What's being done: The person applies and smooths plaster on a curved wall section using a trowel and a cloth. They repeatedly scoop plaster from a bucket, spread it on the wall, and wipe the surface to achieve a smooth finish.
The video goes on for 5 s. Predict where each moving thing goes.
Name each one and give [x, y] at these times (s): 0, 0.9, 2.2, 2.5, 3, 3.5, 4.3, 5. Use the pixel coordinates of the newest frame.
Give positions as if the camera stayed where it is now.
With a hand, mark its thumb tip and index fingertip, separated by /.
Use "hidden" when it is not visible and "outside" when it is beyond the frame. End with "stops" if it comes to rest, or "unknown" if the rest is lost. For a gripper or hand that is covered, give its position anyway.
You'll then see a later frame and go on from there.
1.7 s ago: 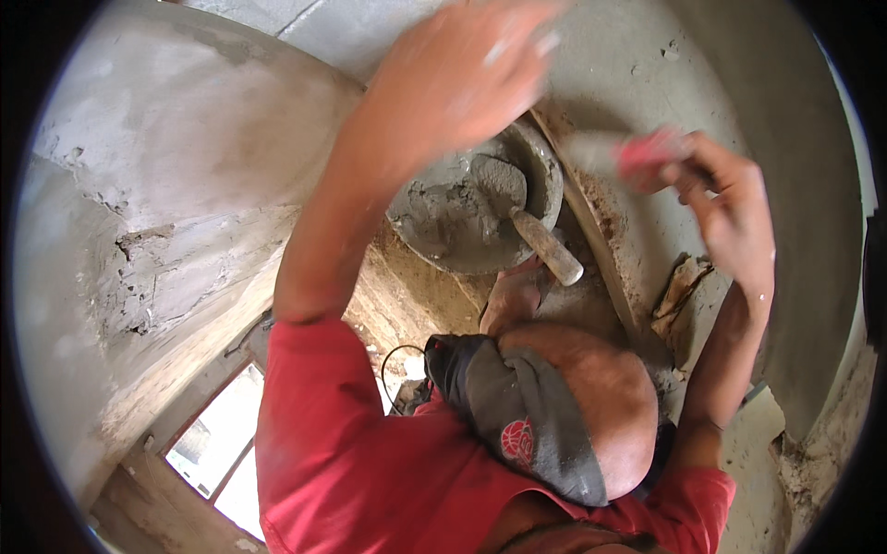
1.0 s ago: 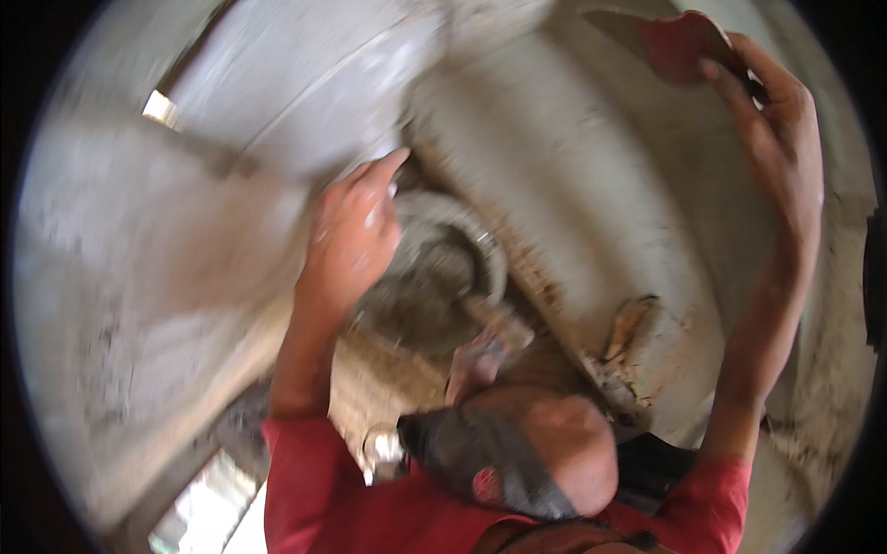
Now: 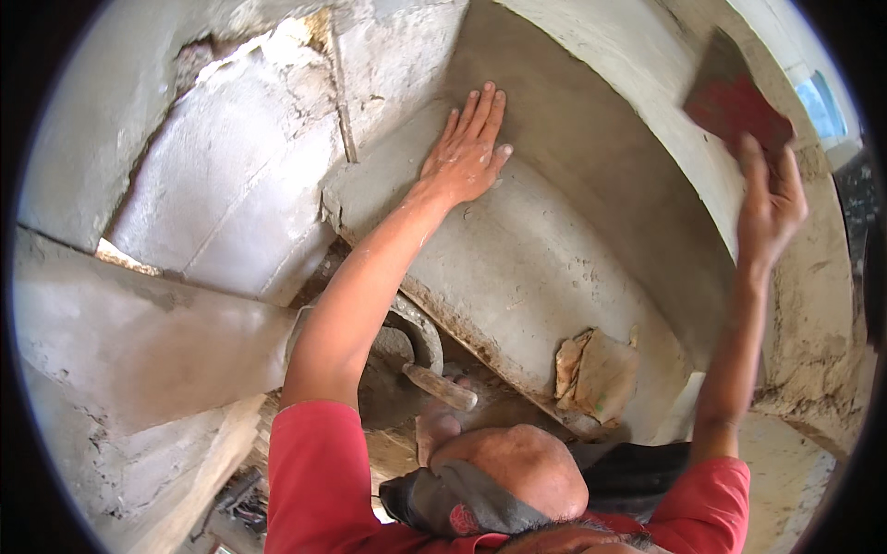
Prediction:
red plastic plaster scraper: [732, 97] [571, 99] hidden [703, 132] [664, 71] [576, 27] hidden hidden
left hand: [504, 143]/[497, 92] [492, 129]/[475, 74] [494, 130]/[481, 76] [496, 131]/[482, 76] [497, 131]/[485, 77] [501, 133]/[492, 78] unknown
right hand: [731, 137]/[726, 119] [586, 134]/[591, 134] [631, 38]/[592, 23] [724, 133]/[706, 114] [665, 42]/[656, 37] [580, 8]/outside [613, 12]/outside [645, 44]/[615, 23]

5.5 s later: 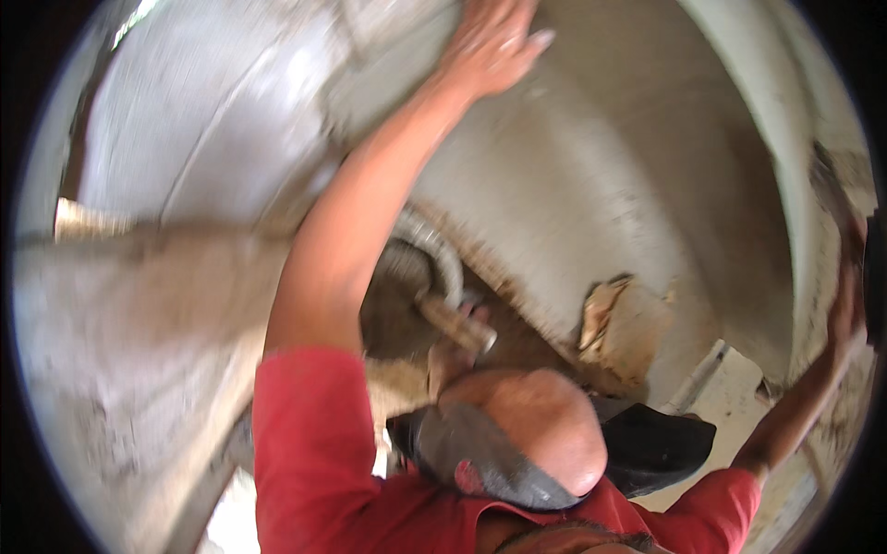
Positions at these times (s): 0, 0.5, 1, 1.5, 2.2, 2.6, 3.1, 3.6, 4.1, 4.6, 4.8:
red plastic plaster scraper: [833, 194] [671, 249] [441, 309] outside outside outside [748, 35] [805, 115] [743, 87] [628, 90] [618, 48]
right hand: [837, 239]/[832, 201] [387, 316]/[387, 310] [462, 302]/[468, 295] [744, 25]/outside outside outside outside [834, 137]/[819, 114] [772, 140]/[764, 113] [584, 172]/[617, 136] [580, 214]/[605, 181]

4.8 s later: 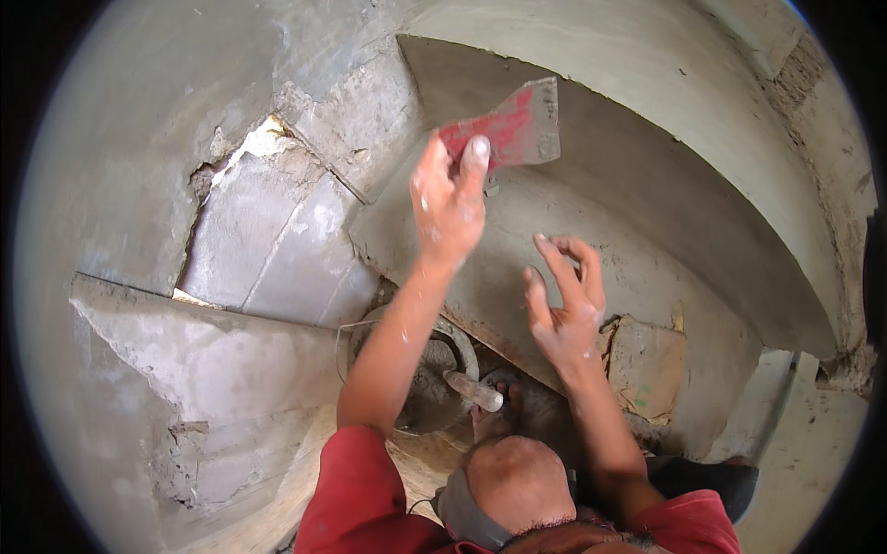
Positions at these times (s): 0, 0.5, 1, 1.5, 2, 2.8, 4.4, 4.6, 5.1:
red plastic plaster scraper: [509, 132] [494, 86] [468, 90] [464, 84] [451, 83] [685, 68] [691, 8] [731, 19] [535, 98]
left hand: [488, 144]/[480, 147] [474, 79]/[471, 79] [434, 95]/[433, 95] [438, 87]/[434, 92] [425, 96]/[423, 96] [650, 243]/[621, 176] [565, 154]/[514, 108] [558, 148]/[513, 104] [504, 141]/[465, 109]
right hand: [536, 272]/[539, 238] [547, 294]/[549, 270] [526, 300]/[525, 277] [530, 302]/[529, 281] [532, 303]/[531, 281] [693, 92]/[694, 85] [726, 20]/outside [753, 46]/[740, 18] [548, 141]/[556, 142]

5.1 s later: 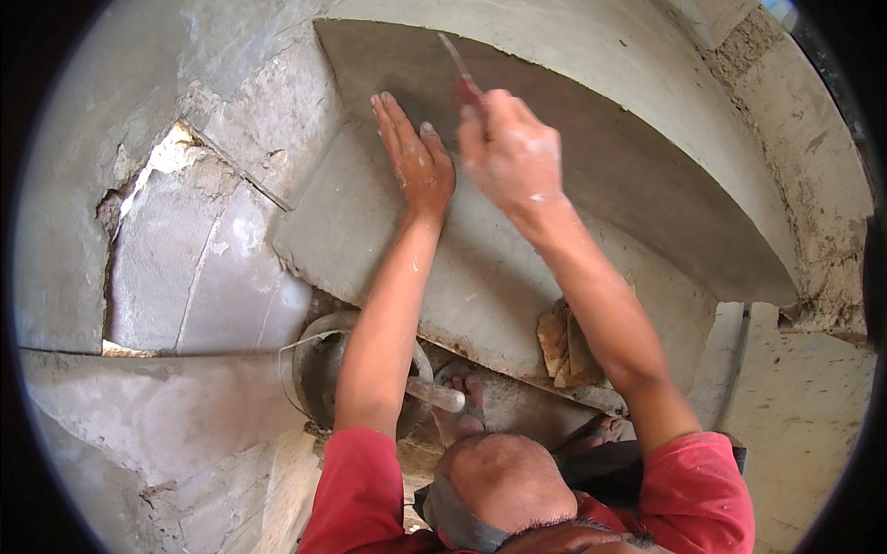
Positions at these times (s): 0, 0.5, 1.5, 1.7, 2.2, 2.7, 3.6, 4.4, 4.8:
red plastic plaster scraper: [462, 78] [466, 80] [670, 82] [700, 89] stops
crumpled brown paper cloth: [570, 346] [570, 346] [570, 346] [598, 343] [664, 328] [666, 310] [602, 153] [626, 178] [564, 129]
left hand: [430, 126]/[386, 96] [424, 127]/[383, 99] [476, 183]/[449, 139] [551, 263]/[542, 214] [619, 414]/[549, 356] [666, 337]/[652, 299] [637, 162]/[583, 133] [640, 152]/[585, 115] [615, 139]/[558, 117]
right hand: [480, 120]/[489, 120] [497, 118]/[513, 127] [671, 288]/[677, 253] [625, 330]/[628, 295] [694, 287]/[687, 282] [671, 284]/[679, 286] [752, 372]/[747, 345] stops

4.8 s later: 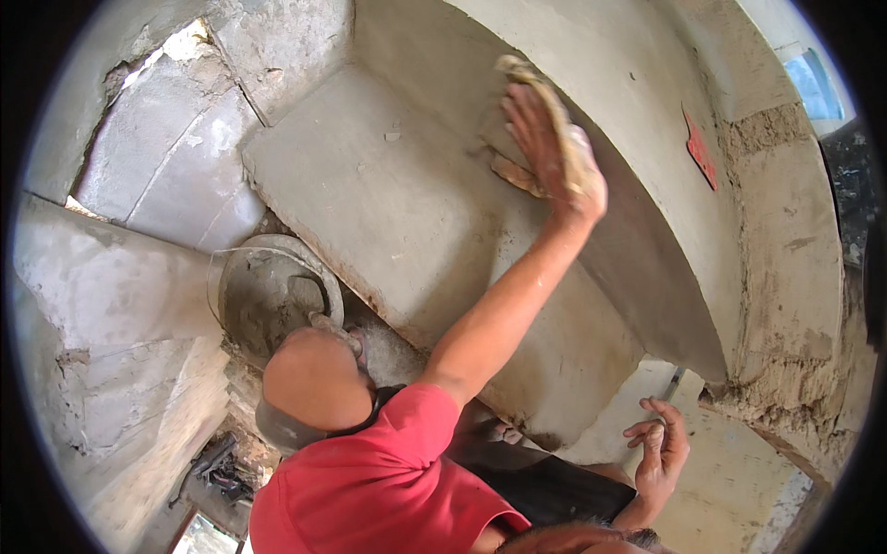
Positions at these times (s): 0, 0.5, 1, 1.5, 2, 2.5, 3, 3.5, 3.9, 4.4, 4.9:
crumpled brown paper cloth: [538, 130] [562, 152] [509, 129] [501, 100] [538, 132] [493, 117] [473, 93] [480, 79] [441, 75] [446, 67] [469, 69]
left hand: [590, 160]/[543, 121] [589, 154]/[543, 106] [557, 134]/[510, 94] [564, 132]/[521, 88] [584, 136]/[538, 86] [541, 116]/[496, 80] [535, 108]/[489, 75] [530, 91]/[483, 52] [504, 74]/[452, 47] [497, 75]/[453, 47] [511, 78]/[476, 43]
right hand: [655, 425]/[652, 401] [648, 427]/[646, 404] [576, 393]/[606, 347] [589, 58]/[584, 33] stops

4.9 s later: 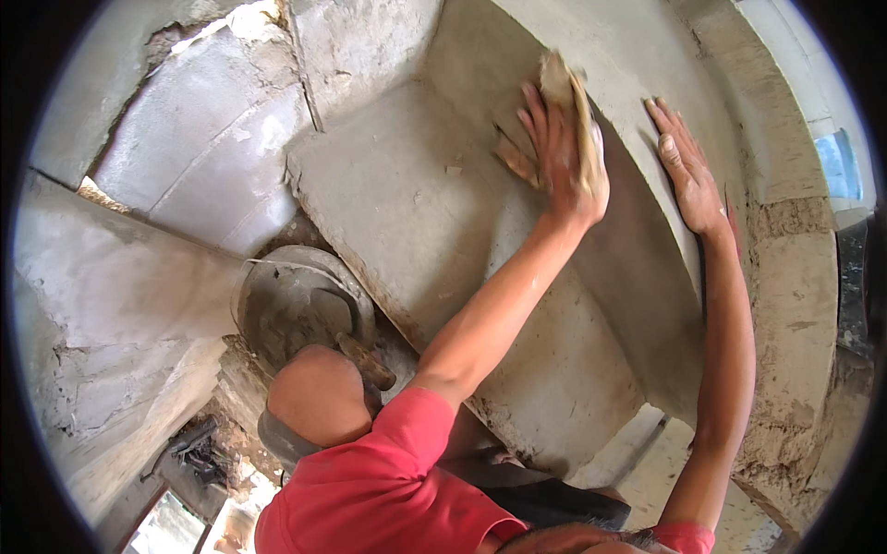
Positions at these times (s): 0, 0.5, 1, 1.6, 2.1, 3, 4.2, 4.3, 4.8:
crumpled brown paper cloth: [557, 127] [545, 144] [514, 128] [512, 127] [499, 87] [491, 74] [480, 60] [474, 67] [484, 49]
left hand: [585, 139]/[557, 94] [574, 122]/[542, 79] [557, 125]/[523, 93] [551, 114]/[515, 79] [546, 94]/[511, 57] [531, 71]/[494, 35] [529, 59]/[490, 24] [517, 58]/[477, 26] [519, 61]/[480, 24]

